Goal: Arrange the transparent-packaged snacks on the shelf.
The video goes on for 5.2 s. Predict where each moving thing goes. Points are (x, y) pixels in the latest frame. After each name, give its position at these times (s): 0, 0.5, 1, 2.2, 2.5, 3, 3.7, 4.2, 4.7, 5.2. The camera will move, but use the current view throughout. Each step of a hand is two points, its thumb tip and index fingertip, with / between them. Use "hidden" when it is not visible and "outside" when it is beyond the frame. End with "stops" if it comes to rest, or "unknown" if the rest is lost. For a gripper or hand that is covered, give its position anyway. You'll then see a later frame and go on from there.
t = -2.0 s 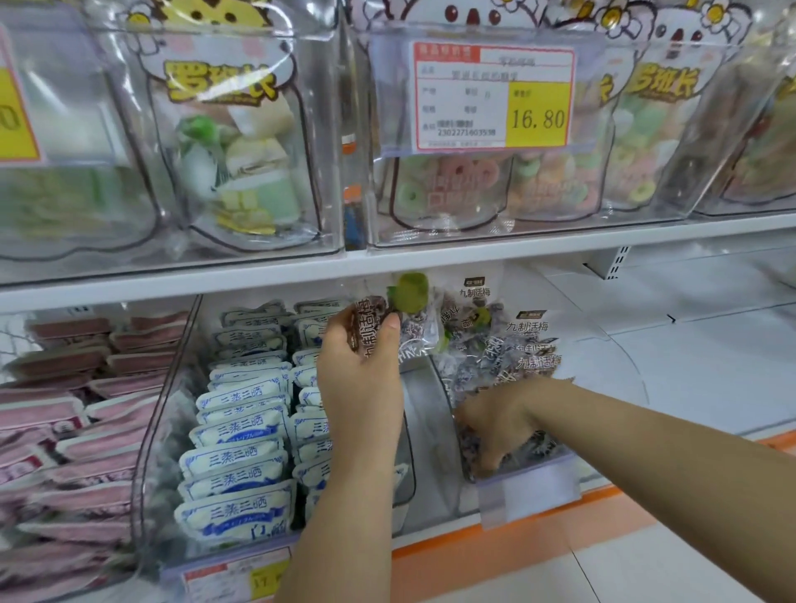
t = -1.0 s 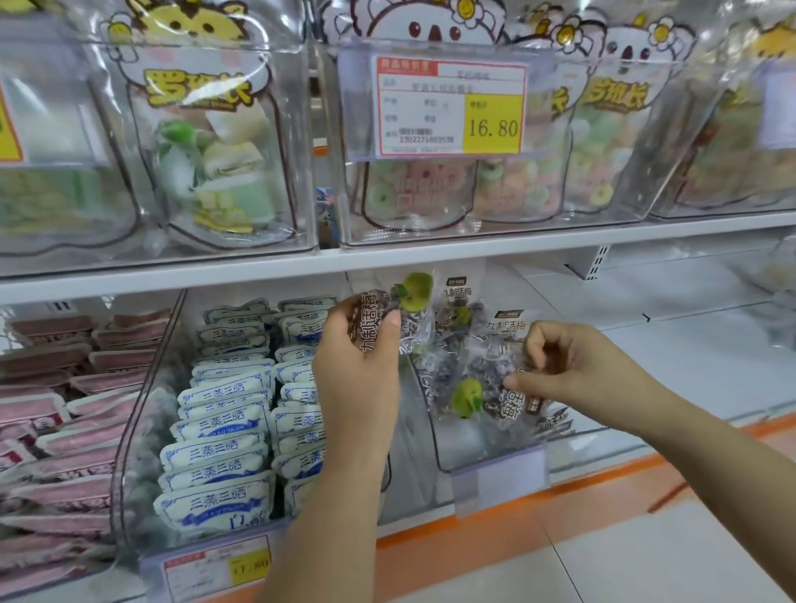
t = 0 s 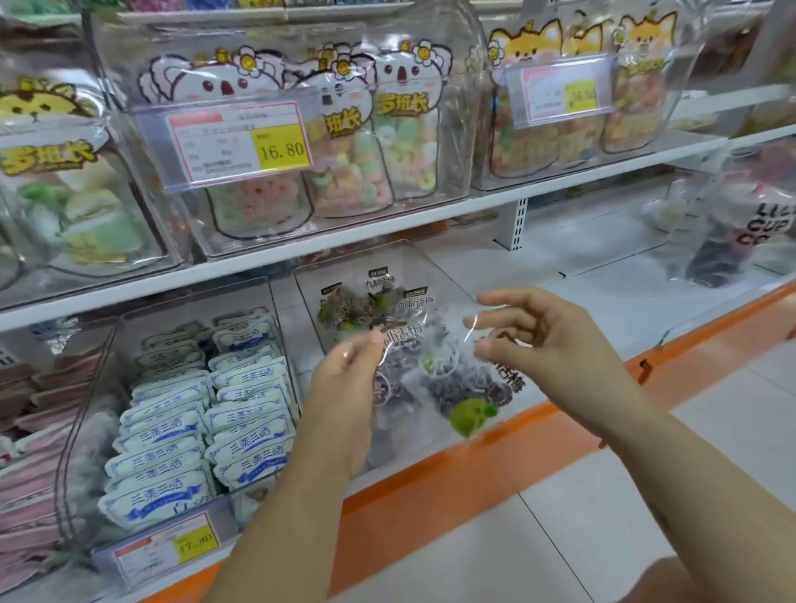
clear plum snack packet with green fruit print: (398, 361) (408, 399) (360, 371) (335, 359) (344, 371) (344, 371) (344, 371) hidden hidden hidden
clear plum snack packet with green fruit print: (465, 385) (436, 403) (407, 367) (345, 342) (341, 333) (351, 313) (367, 328) (373, 363) (358, 343) (364, 366)
left hand: (386, 328)/(394, 334) (453, 419)/(427, 317) (376, 349)/(353, 286) (298, 341)/(316, 317) (300, 337)/(315, 316) (317, 332)/(317, 286) (336, 327)/(342, 326) (330, 331)/(346, 314) (361, 367)/(379, 363) (363, 386)/(380, 383)
right hand: (474, 347)/(475, 302) (433, 396)/(420, 339) (419, 387)/(419, 342) (342, 348)/(380, 358) (358, 338)/(363, 344) (372, 287)/(368, 285) (396, 337)/(392, 318) (383, 357)/(378, 358) (368, 318)/(355, 317) (354, 368)/(363, 379)

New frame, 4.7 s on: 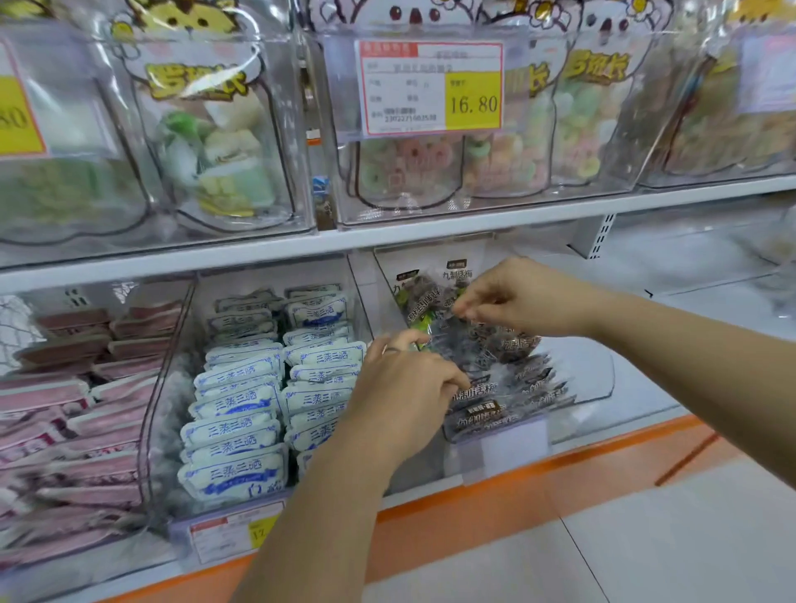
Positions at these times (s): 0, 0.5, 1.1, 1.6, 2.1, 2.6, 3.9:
clear plum snack packet with green fruit print: (458, 342) (445, 366) (448, 373) (459, 366) (462, 376) (460, 370) hidden
left hand: (461, 370)/(477, 368) (460, 391)/(476, 390) (450, 398)/(465, 400) (438, 374)/(457, 378) (421, 340)/(438, 338) (415, 327)/(435, 320) (399, 317)/(422, 311)
right hand: (466, 315)/(449, 312) (429, 364)/(436, 377) (446, 383)/(444, 381) (433, 338)/(431, 347) (469, 357)/(442, 364) (505, 314)/(484, 299) (434, 367)/(433, 374)

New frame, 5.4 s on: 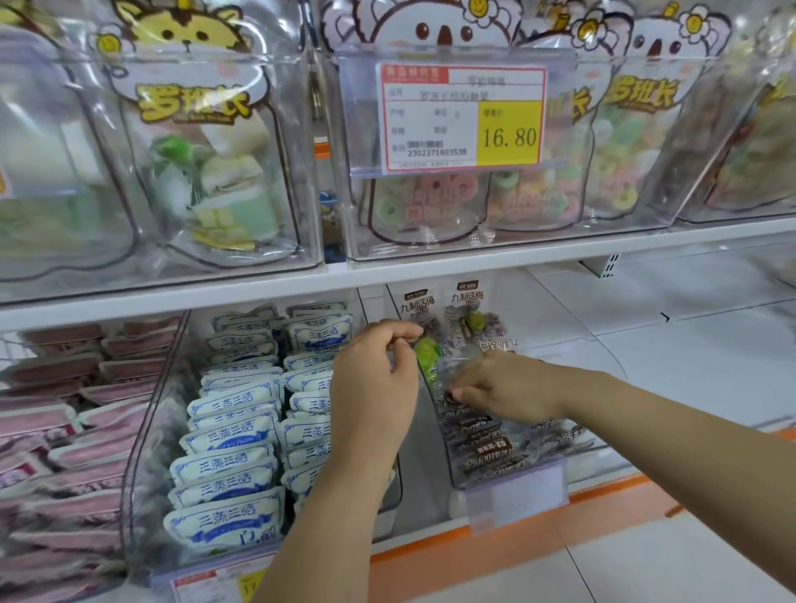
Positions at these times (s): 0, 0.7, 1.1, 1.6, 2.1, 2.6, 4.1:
clear plum snack packet with brown label: hidden (522, 350) (508, 347) (507, 338) (604, 358) (650, 327) (665, 339)
clear dried plum packet with brown label: hidden hidden hidden hidden hidden (492, 339) (579, 321)
left hand: (399, 337)/(425, 328) (471, 335)/(500, 328) (505, 355)/(514, 327) (485, 286)/(482, 293) (622, 373)/(629, 342) (507, 314)/(510, 310) (601, 293)/(569, 291)
right hand: (445, 389)/(469, 405) (568, 333)/(551, 325) (621, 315)/(600, 304) (623, 321)/(609, 310) (619, 309)/(606, 302) (669, 325)/(665, 315) (664, 314)/(657, 338)

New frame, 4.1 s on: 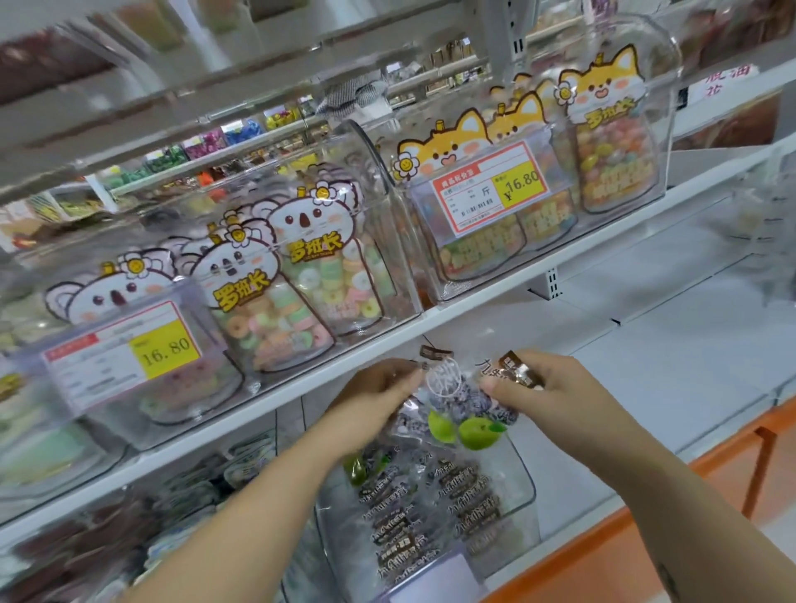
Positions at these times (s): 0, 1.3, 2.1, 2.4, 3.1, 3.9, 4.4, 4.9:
clear plum snack packet with brown label: (488, 400) (526, 360) (499, 367) stops
clear dried plum packet with brown label: (438, 395) (414, 391) (417, 401) (413, 393) (413, 393) (413, 400) (416, 399) (419, 396)
left hand: (431, 371)/(428, 367) (407, 388)/(410, 375) (431, 423)/(434, 419) (405, 447)/(416, 431) (420, 436)/(419, 417) (405, 415)/(413, 399) (410, 401)/(410, 393) (408, 378)/(382, 364)
right hand: (476, 378)/(492, 397) (526, 344)/(526, 366) (501, 351)/(503, 375) (503, 355)/(504, 377) (502, 352)/(504, 377) (501, 351)/(503, 371) stops

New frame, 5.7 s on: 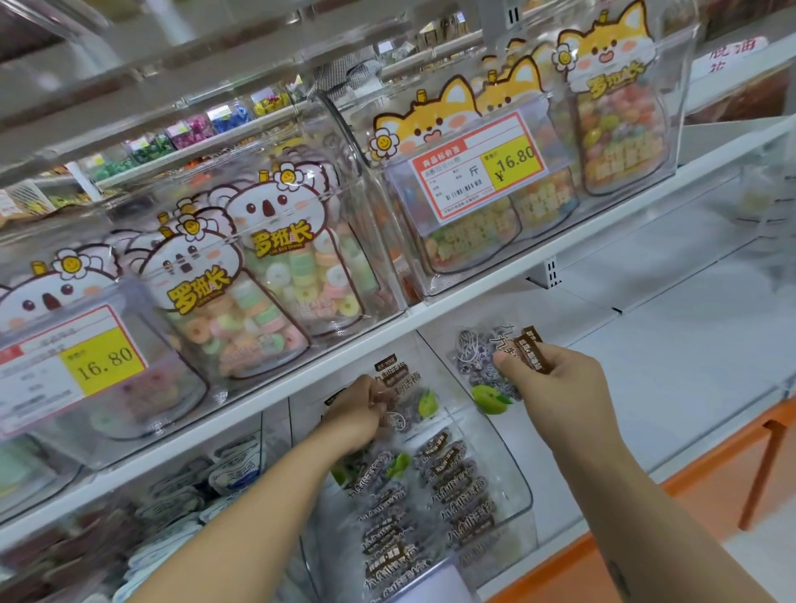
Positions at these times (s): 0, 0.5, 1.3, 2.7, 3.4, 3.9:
clear plum snack packet with brown label: (495, 366) (489, 364) (379, 404) (401, 411) (401, 413) (403, 418)
left hand: (383, 400)/(390, 396) (436, 435)/(435, 425) (339, 466)/(362, 448) (380, 403)/(379, 388) (384, 395)/(377, 402) (373, 394)/(376, 408)
right hand: (495, 350)/(498, 369) (486, 352)/(486, 366) (386, 401)/(391, 396) (425, 442)/(415, 421) (417, 441)/(417, 431) (412, 380)/(408, 389)

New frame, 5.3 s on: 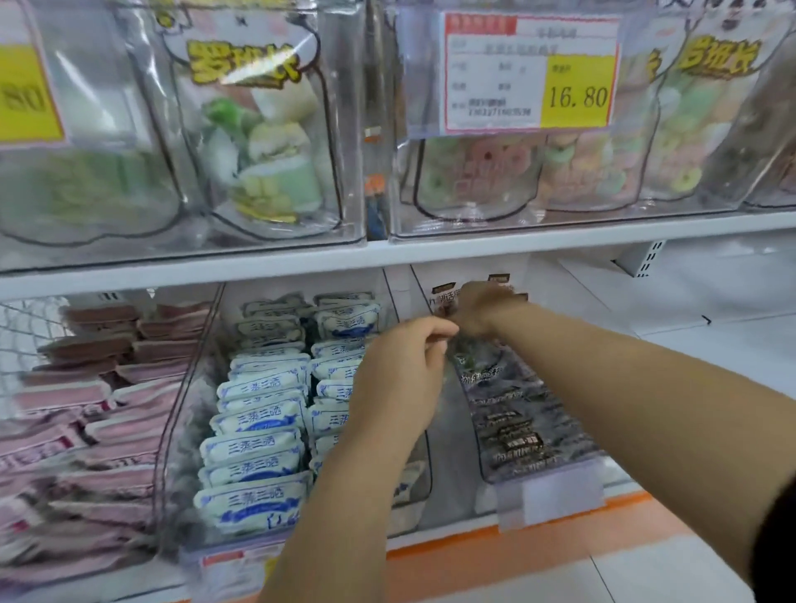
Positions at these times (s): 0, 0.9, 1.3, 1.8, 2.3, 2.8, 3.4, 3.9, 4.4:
left hand: (439, 334)/(459, 320) (440, 331)/(460, 311) (435, 325)/(455, 308) (443, 327)/(464, 311) (447, 327)/(467, 309) (448, 325)/(465, 310) (448, 324)/(465, 311) (447, 320)/(463, 306) (438, 319)/(457, 304)
right hand: (438, 324)/(465, 328) (479, 343)/(456, 296) (458, 332)/(447, 333) (464, 329)/(445, 312) (486, 401)/(475, 382) (472, 332)/(454, 330) (486, 392)/(466, 354) (465, 313)/(462, 311) (463, 312)/(441, 306)

